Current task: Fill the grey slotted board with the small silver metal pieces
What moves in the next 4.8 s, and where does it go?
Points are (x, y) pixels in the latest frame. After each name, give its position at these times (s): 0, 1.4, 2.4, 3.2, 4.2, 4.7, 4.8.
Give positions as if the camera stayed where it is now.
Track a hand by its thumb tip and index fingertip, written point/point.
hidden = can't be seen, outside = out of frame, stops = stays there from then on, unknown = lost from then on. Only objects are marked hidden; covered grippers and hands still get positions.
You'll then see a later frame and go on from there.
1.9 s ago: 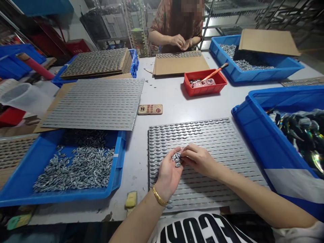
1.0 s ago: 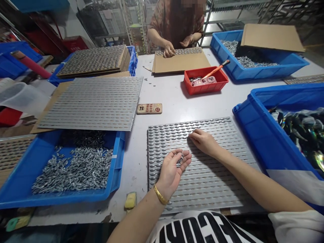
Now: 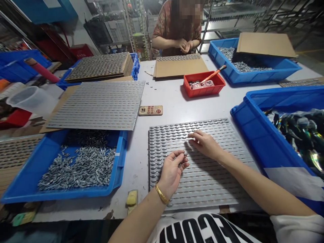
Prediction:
handful of small silver metal pieces: (181, 161) (188, 159) (185, 155) (180, 159) (166, 166) (148, 164) (148, 164)
left hand: (184, 154)/(184, 152) (192, 154)/(192, 151) (189, 153)/(187, 147) (184, 154)/(181, 151) (169, 159)/(168, 151) (149, 159)/(149, 153) (150, 159)/(150, 154)
right hand: (191, 141)/(188, 139) (197, 137)/(194, 139) (203, 137)/(201, 137) (202, 135)/(200, 136) (171, 160)/(167, 160) (174, 146)/(168, 145) (173, 146)/(167, 145)

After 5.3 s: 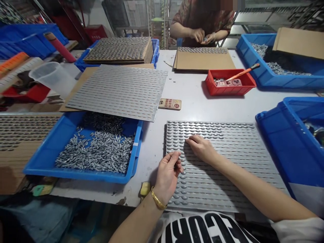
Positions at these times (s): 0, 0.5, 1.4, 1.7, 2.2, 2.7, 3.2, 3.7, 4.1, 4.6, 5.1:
handful of small silver metal pieces: (175, 164) (181, 160) (179, 158) (181, 158) (187, 159) (186, 160) (189, 162) hidden hidden hidden hidden
left hand: (178, 153)/(180, 153) (187, 154)/(186, 153) (185, 153)/(182, 151) (187, 153)/(184, 149) (197, 156)/(196, 153) (191, 151)/(190, 149) (193, 152)/(193, 148) (203, 151)/(202, 154) (203, 156)/(200, 152) (201, 149)/(198, 154) (206, 153)/(205, 151)
right hand: (192, 143)/(185, 143) (192, 155)/(187, 151) (196, 143)/(191, 141) (197, 144)/(191, 140) (201, 160)/(194, 159) (203, 142)/(197, 141) (204, 144)/(197, 141) (208, 157)/(200, 155) (210, 141)/(204, 141) (208, 142)/(203, 141) (213, 153)/(211, 153)

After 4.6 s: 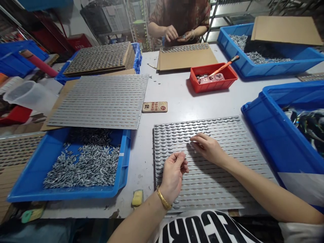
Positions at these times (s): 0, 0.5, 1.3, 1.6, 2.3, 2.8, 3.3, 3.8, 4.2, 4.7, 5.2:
left hand: (185, 153)/(184, 157) (190, 156)/(189, 153) (182, 155)/(183, 155) (188, 156)/(188, 155) (196, 159)/(197, 155) (194, 159)/(195, 157) (194, 158)/(193, 157) (201, 159)/(204, 160) (203, 167)/(203, 159) (190, 157)/(194, 160) (178, 155)/(192, 153)
right hand: (194, 144)/(190, 143) (198, 154)/(196, 154) (203, 142)/(197, 142) (200, 154)/(195, 152) (204, 156)/(197, 152) (208, 141)/(201, 141) (205, 150)/(199, 146) (205, 161)/(199, 157) (212, 147)/(207, 145) (211, 138)/(207, 139) (190, 170)/(179, 166)

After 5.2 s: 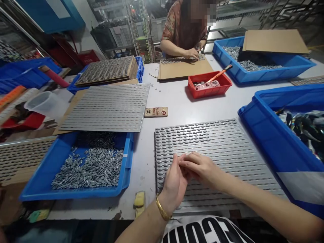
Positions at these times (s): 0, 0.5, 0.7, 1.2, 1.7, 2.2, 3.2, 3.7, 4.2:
left hand: (177, 154)/(191, 153) (176, 164)/(179, 161) (170, 164)/(173, 162) (108, 159)/(110, 156) (121, 153)/(116, 148) (124, 164)/(121, 161) (97, 158)/(102, 156) unknown
right hand: (190, 169)/(179, 165) (182, 162)/(178, 160) (183, 158)/(179, 157) (181, 152)/(175, 153) (182, 155)/(179, 152) (185, 166)/(179, 161) (98, 153)/(95, 161) unknown

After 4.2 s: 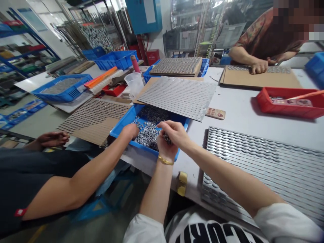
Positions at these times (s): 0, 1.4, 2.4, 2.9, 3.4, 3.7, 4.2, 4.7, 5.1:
large handful of small silver metal pieces: (167, 138) (230, 163) (229, 163) (231, 162) (236, 163) (235, 161) (235, 162) (238, 166) (236, 161)
left hand: (163, 126)/(166, 124) (235, 154)/(236, 153) (232, 153)/(237, 154) (232, 151)/(236, 151) (241, 153)/(246, 155) (239, 152)/(243, 154) (237, 151)/(242, 155) (235, 149)/(247, 156) (239, 152)/(244, 155)
right hand: (160, 124)/(158, 130) (254, 155)/(252, 155) (243, 152)/(234, 149) (243, 154)/(233, 147) (256, 160)/(253, 160) (254, 153)/(251, 153) (248, 152)/(245, 153) (247, 158)/(237, 157) (266, 155)/(258, 153)

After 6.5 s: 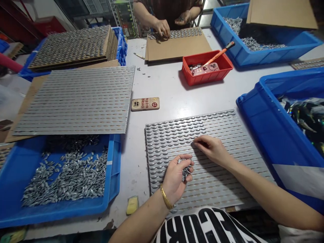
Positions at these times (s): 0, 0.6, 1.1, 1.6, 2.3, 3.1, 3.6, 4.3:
large handful of small silver metal pieces: (185, 170) (185, 170) (184, 168) (183, 166) (188, 168) (192, 168) (195, 171) (191, 171)
left hand: (191, 162)/(190, 158) (191, 161)/(190, 157) (191, 158)/(188, 157) (185, 154)/(188, 153) (188, 155)/(192, 151) (198, 157)/(199, 154) (200, 157)/(202, 154) (194, 156)/(195, 158)
right hand: (197, 144)/(195, 143) (197, 142)/(193, 143) (196, 154)/(192, 152) (209, 144)/(204, 142) (203, 145)/(197, 139) (203, 156)/(200, 157) (206, 157)/(202, 158) (210, 140)/(206, 141)

